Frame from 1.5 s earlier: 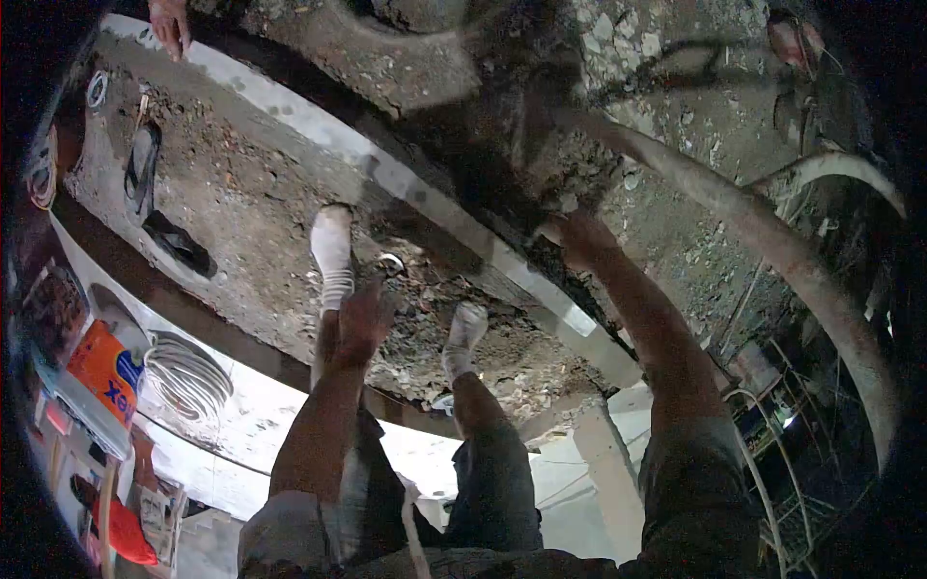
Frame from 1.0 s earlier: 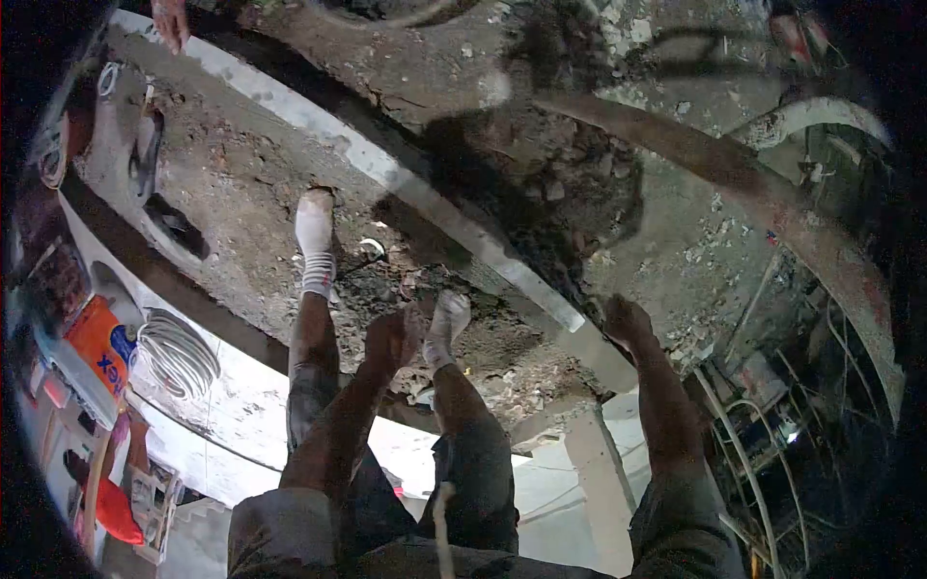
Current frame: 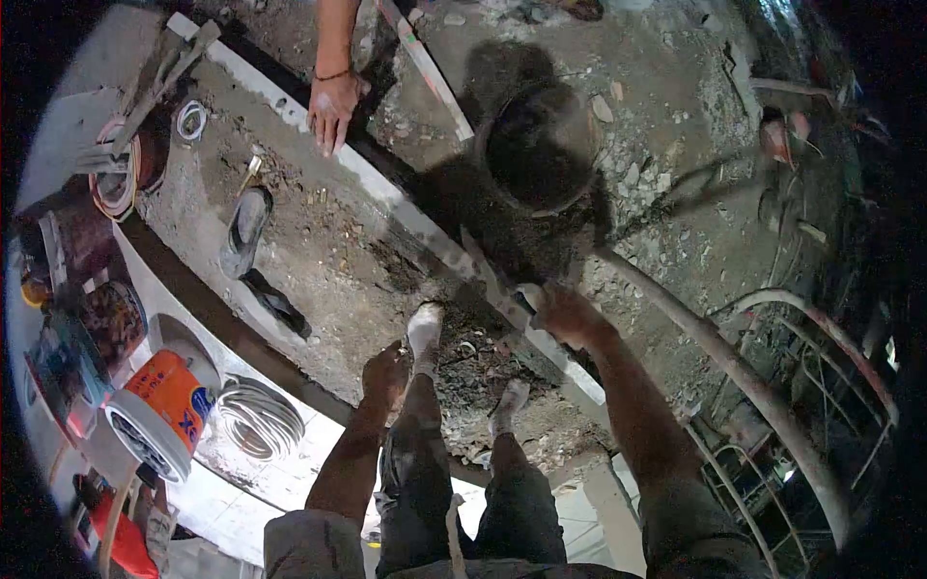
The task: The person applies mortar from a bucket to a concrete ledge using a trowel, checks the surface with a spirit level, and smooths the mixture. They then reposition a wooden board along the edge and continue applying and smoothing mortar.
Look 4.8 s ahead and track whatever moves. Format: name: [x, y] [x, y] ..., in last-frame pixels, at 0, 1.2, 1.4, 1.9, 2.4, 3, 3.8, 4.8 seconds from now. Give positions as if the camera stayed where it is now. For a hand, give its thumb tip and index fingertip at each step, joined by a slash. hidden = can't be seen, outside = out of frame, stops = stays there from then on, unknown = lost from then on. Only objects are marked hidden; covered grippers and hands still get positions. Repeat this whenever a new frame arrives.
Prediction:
round mortar bucket: [537, 148] [537, 148] [537, 148] [538, 152] [562, 185] [589, 401] [659, 384] [647, 367]
wooden-handled trowel: [492, 275] [585, 449] [555, 464] [524, 468] [544, 506] hidden hidden [656, 352]
left hand: [407, 358]/[399, 344] [455, 303]/[455, 287] [454, 190]/[445, 174] [502, 131]/[490, 127] [561, 194]/[538, 183] [587, 411]/[571, 395] [664, 387]/[664, 373] [654, 364]/[659, 352]
right hand: [536, 325]/[545, 307] [576, 489]/[578, 489] [551, 506]/[552, 502] [516, 514]/[523, 513] [524, 554]/[536, 547] [543, 509]/[538, 500] [583, 502]/[583, 498] [655, 364]/[658, 358]

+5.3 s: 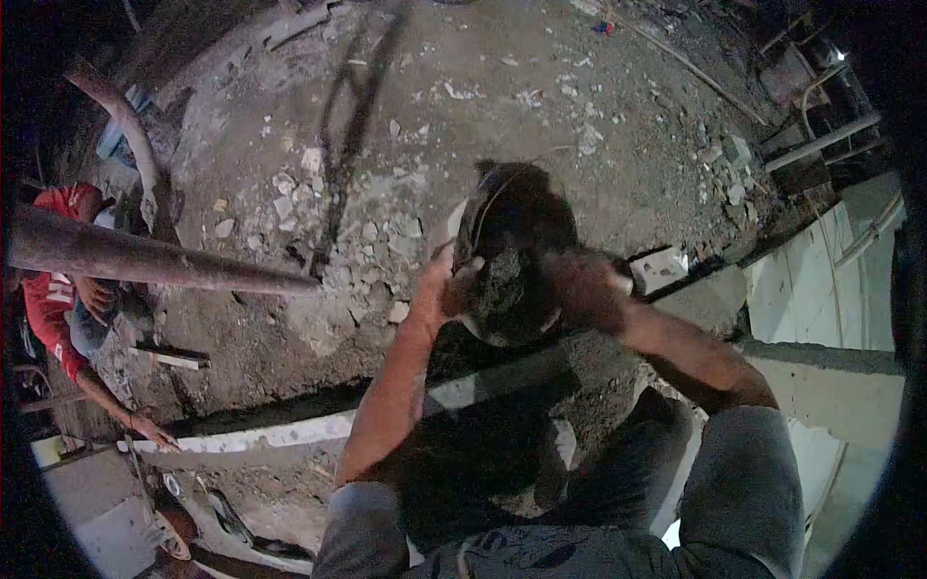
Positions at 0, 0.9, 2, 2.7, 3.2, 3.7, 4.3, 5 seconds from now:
round mortar bucket: [508, 261] [509, 276] [516, 273] [485, 254] [485, 254] [509, 245] [488, 214] [488, 214]
wooden-handled trowel: [527, 275] [543, 283] [522, 305] [563, 289] [601, 328] [642, 342] [552, 325] [423, 381]
left hand: [481, 260]/[475, 250] [457, 279]/[471, 267] [488, 290]/[474, 285] [412, 385]/[389, 371] [428, 307]/[408, 306] [482, 205]/[452, 185] [359, 396]/[323, 396] [317, 428]/[306, 423]
right hand: [561, 276]/[558, 259] [589, 286]/[589, 280] [536, 358]/[526, 349] [612, 347]/[599, 319] [638, 374]/[627, 350] [671, 383]/[664, 360] [607, 358]/[608, 332] [469, 416]/[472, 411]

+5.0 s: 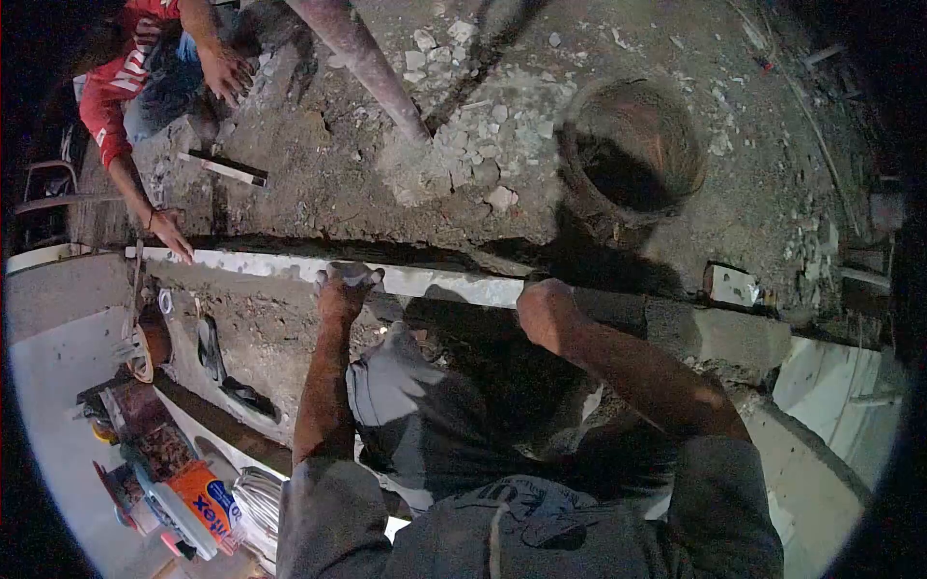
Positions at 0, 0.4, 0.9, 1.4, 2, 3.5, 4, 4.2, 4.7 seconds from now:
wooden-handled trowel: [508, 268] [503, 272] [496, 207] [505, 224] [545, 235] [565, 278] [504, 274] [489, 275] [523, 267]
left hand: [363, 276]/[350, 269] [370, 280]/[330, 268] stops
right hand: [537, 323]/[542, 319] [533, 337]/[536, 331] [550, 252]/[544, 236] [549, 267]/[539, 256] [609, 281]/[596, 260] [583, 327]/[590, 316] [520, 342]/[528, 333] [502, 347]/[505, 333] [555, 311]/[554, 289]

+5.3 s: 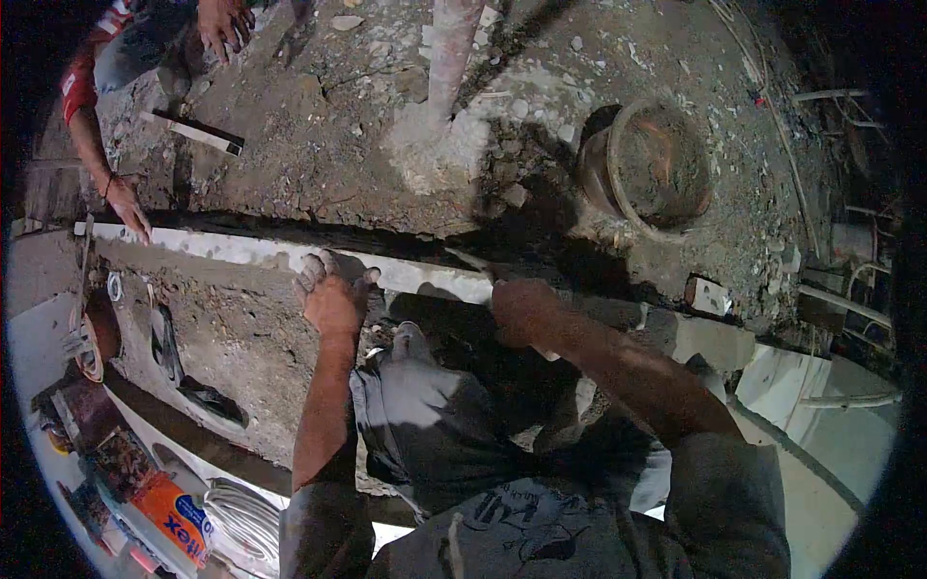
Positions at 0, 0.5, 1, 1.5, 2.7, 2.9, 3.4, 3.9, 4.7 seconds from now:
wooden-handled trowel: [478, 265] [466, 243] [488, 253] [413, 239] [473, 243] [577, 255] [606, 323] [648, 284] [659, 319]
left hand: [376, 275]/[320, 253] [374, 283]/[326, 263] [375, 280]/[324, 256] [374, 278]/[321, 253] [365, 281]/[321, 259] [371, 287]/[335, 272] [365, 283]/[322, 268] [362, 283]/[326, 277] [365, 278]/[330, 258]
right hand: [511, 327]/[513, 311] [530, 323]/[521, 287] [518, 312]/[521, 294] [464, 304]/[455, 277] [535, 311]/[517, 280] [612, 316]/[602, 277] [610, 366]/[617, 345] [655, 351]/[658, 330] [687, 371]/[683, 350]

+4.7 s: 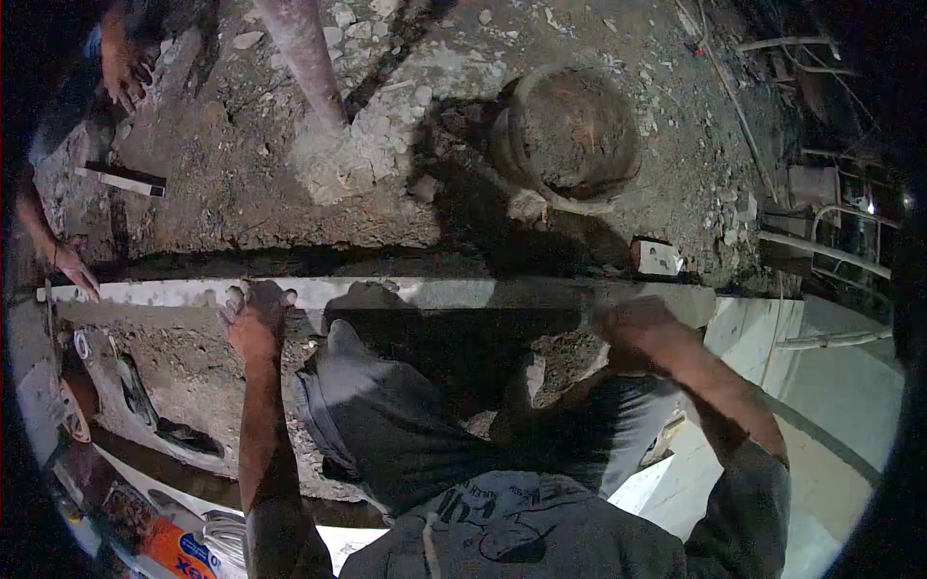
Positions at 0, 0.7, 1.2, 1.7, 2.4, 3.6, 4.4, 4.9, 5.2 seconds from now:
wooden-handled trowel: [582, 301] [524, 307] [342, 273] [581, 301] [463, 293] [283, 242] [521, 343] [541, 266] [625, 293]
left hand: [285, 300]/[251, 286] [291, 302]/[249, 290] [289, 298]/[240, 284] [292, 303]/[240, 285] [290, 303]/[249, 297] [285, 309]/[238, 287] [266, 316]/[241, 293] [266, 323]/[256, 318] [276, 323]/[260, 324]
right hand: [620, 354]/[615, 332] [556, 360]/[547, 331] [384, 326]/[376, 305] [607, 351]/[595, 327] [493, 369]/[493, 334] [334, 318]/[324, 290] [550, 346]/[538, 330] [555, 301]/[555, 289] [651, 349]/[655, 309]

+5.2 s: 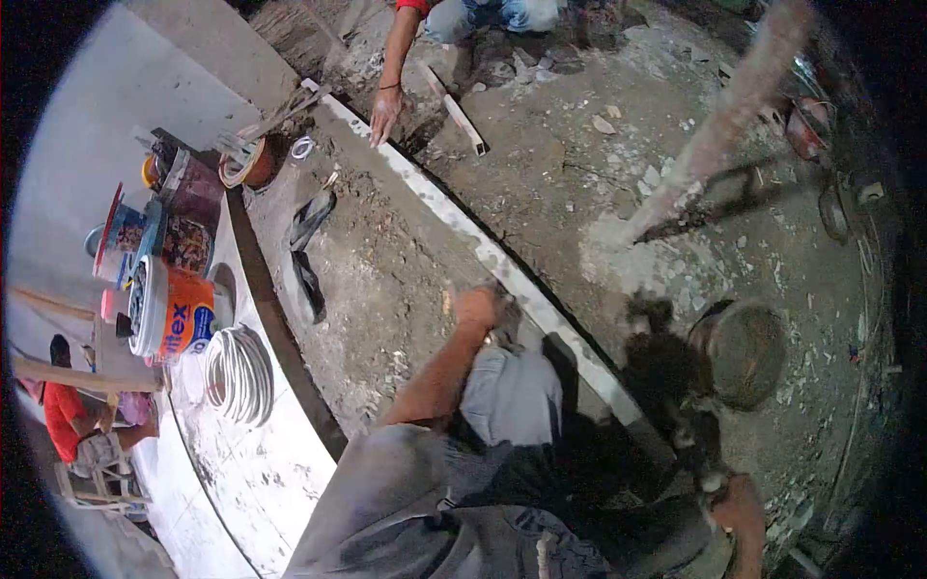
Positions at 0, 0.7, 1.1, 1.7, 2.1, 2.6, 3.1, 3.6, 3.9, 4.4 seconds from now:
wooden-handled trowel: [705, 463] [734, 415] [734, 415] [734, 415] [729, 398] [799, 374] [754, 396] [640, 436] [613, 404] [498, 285]
left hand: [505, 299]/[488, 288] [418, 408]/[399, 402] [388, 462]/[381, 455] [380, 487]/[372, 478] [377, 478]/[368, 469] [378, 469]/[369, 458] [381, 459]/[370, 447] [314, 458]/[305, 420] [490, 361]/[478, 337] [380, 267]/[378, 257]
right hand: [699, 501]/[716, 483] [685, 422]/[707, 401] [624, 431]/[646, 401] [697, 450]/[706, 437] [732, 407]/[736, 403] [796, 417]/[804, 403] [774, 415]/[779, 407] [632, 470]/[631, 456] [577, 419]/[581, 412] [461, 295]/[465, 303]

